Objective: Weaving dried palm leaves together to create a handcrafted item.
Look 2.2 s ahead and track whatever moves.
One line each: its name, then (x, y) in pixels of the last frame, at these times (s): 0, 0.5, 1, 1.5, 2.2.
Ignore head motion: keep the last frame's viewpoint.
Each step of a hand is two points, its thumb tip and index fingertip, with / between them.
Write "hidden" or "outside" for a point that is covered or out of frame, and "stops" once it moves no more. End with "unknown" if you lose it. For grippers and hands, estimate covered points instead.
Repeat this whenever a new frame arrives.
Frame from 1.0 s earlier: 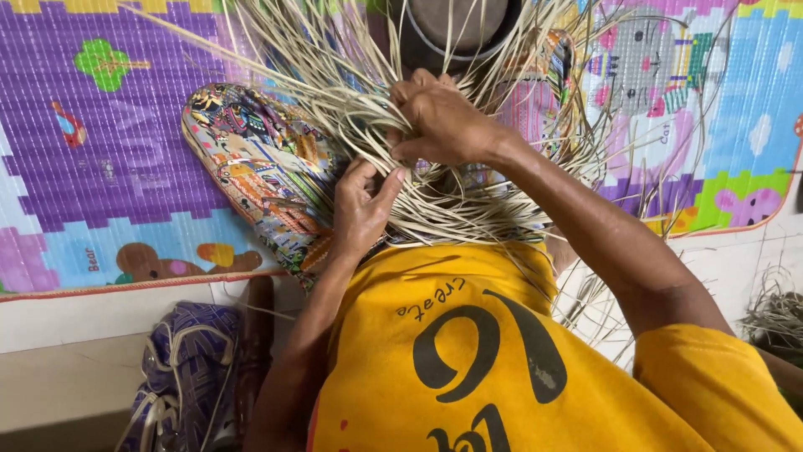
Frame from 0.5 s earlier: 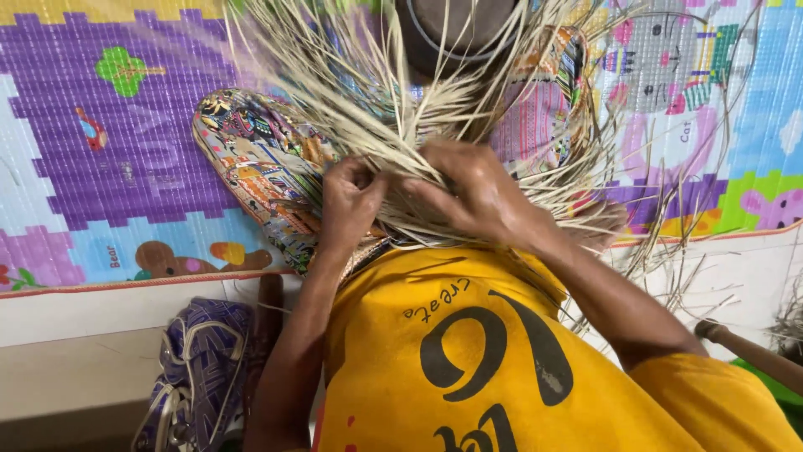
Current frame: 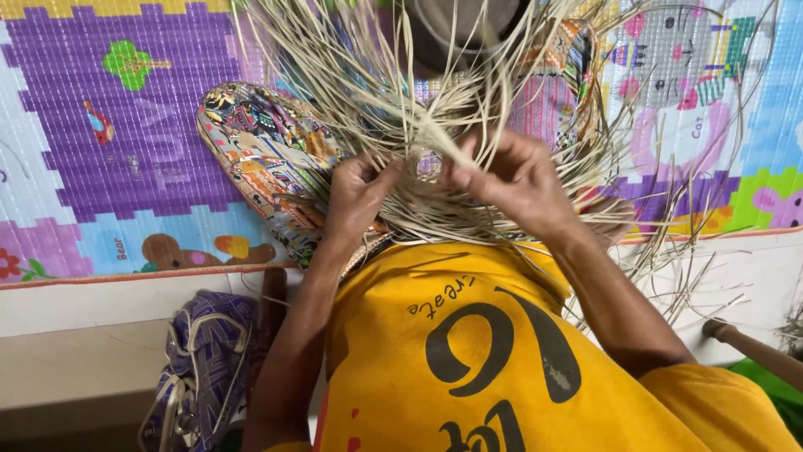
partly woven bunch of dried palm leaves: (420, 153) (425, 151) (418, 163) (413, 161) (412, 168)
left hand: (403, 160)/(403, 179) (410, 168)/(411, 179) (402, 173)/(391, 180) (396, 175)/(396, 166) (404, 185)/(405, 181)
right hand: (456, 181)/(457, 169) (421, 184)/(438, 183) (415, 157)/(419, 127) (391, 156)/(412, 153) (394, 151)/(400, 148)

